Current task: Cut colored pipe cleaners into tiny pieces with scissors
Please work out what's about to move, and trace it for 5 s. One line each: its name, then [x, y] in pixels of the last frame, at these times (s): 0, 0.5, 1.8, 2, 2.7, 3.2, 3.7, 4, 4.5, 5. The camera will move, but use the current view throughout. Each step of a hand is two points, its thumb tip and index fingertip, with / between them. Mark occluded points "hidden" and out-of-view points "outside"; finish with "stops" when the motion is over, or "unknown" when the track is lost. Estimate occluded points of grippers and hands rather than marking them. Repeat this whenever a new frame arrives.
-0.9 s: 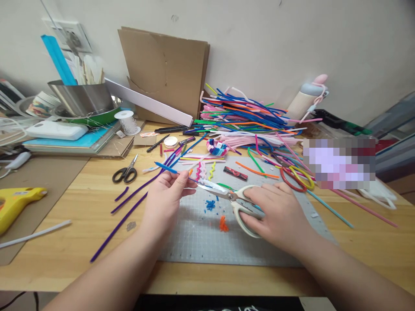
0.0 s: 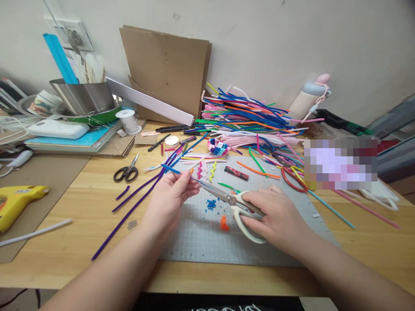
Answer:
white-handled scissors: [235, 200] [235, 202] [234, 200] [234, 200] [235, 201] [235, 201] [236, 200] [242, 195] [240, 198] [235, 200]
right hand: [239, 213]/[245, 211] [240, 215]/[250, 217] [240, 214]/[243, 210] [239, 215]/[244, 213] [240, 217]/[244, 211] [240, 215]/[245, 213] [243, 212]/[250, 214] [244, 205]/[255, 210] [242, 211]/[247, 208] [240, 212]/[242, 206]

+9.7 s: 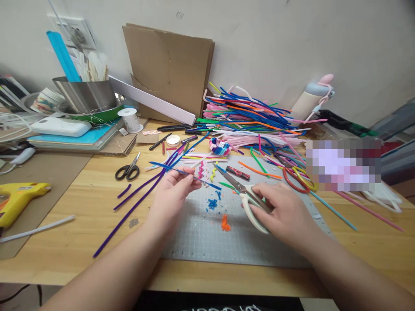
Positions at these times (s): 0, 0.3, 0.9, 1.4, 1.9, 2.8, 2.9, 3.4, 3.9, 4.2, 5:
white-handled scissors: [243, 193] [245, 191] [240, 195] [242, 193] [250, 201] [249, 211] [246, 212] [249, 188] [240, 195] stops
blue pipe cleaner: [186, 175] [186, 173] [181, 183] hidden hidden hidden hidden hidden hidden hidden [196, 171]
green pipe cleaner: [228, 186] [228, 186] [228, 186] [228, 186] [228, 186] [245, 187] [241, 184] [210, 188] [213, 190] stops
left hand: [196, 175]/[193, 172] [196, 174]/[195, 173] [183, 186]/[183, 189] [206, 196]/[213, 186] [203, 188]/[207, 184] [226, 176]/[232, 180] [222, 171]/[226, 174] [199, 171]/[196, 173] [206, 176]/[200, 179] [206, 176]/[202, 177] [211, 182]/[205, 184]
right hand: [247, 204]/[255, 207] [246, 202]/[251, 203] [245, 203]/[251, 206] [247, 202]/[252, 205] [258, 210]/[264, 212] [258, 223]/[261, 219] [257, 223]/[259, 219] [244, 205]/[246, 198] [235, 218]/[238, 207] [235, 218]/[239, 205] [239, 211]/[240, 205]

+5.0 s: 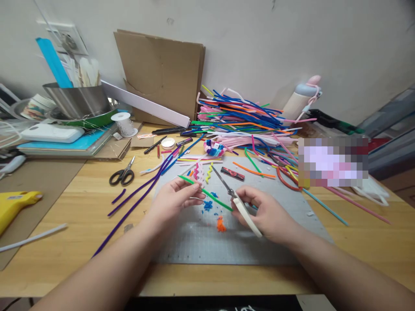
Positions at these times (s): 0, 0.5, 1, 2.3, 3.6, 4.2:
green pipe cleaner: [206, 193] [193, 180] [196, 181] [195, 181] [198, 183] [198, 183]
left hand: [204, 185]/[199, 186] [194, 174]/[187, 175] [190, 174]/[187, 176] [189, 173]/[185, 174] [194, 178]/[189, 179] [195, 179]/[191, 179]
right hand: [233, 212]/[234, 206] [236, 212]/[242, 199] [236, 214]/[241, 206] [234, 215]/[243, 212] stops

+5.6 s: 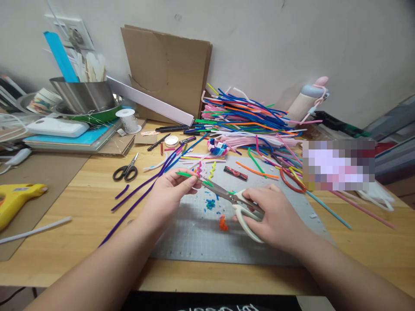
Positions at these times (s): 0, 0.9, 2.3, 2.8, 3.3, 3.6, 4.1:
left hand: [201, 176]/[196, 177] [202, 177]/[197, 179] [192, 174]/[193, 178] [193, 174]/[194, 179] [194, 172]/[190, 177] [196, 174]/[192, 179] [199, 175]/[196, 182]

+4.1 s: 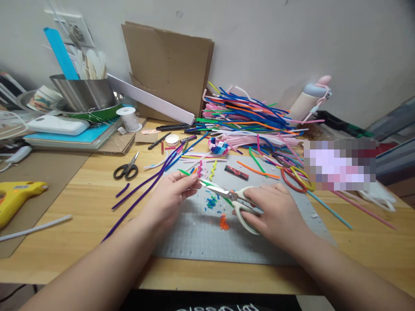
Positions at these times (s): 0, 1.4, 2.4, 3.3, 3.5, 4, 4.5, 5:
left hand: [200, 174]/[196, 181] [191, 166]/[188, 173] [194, 170]/[191, 176] [195, 170]/[191, 177] [194, 170]/[191, 177] [194, 170]/[191, 178] [195, 170]/[191, 177] [198, 173]/[195, 181]

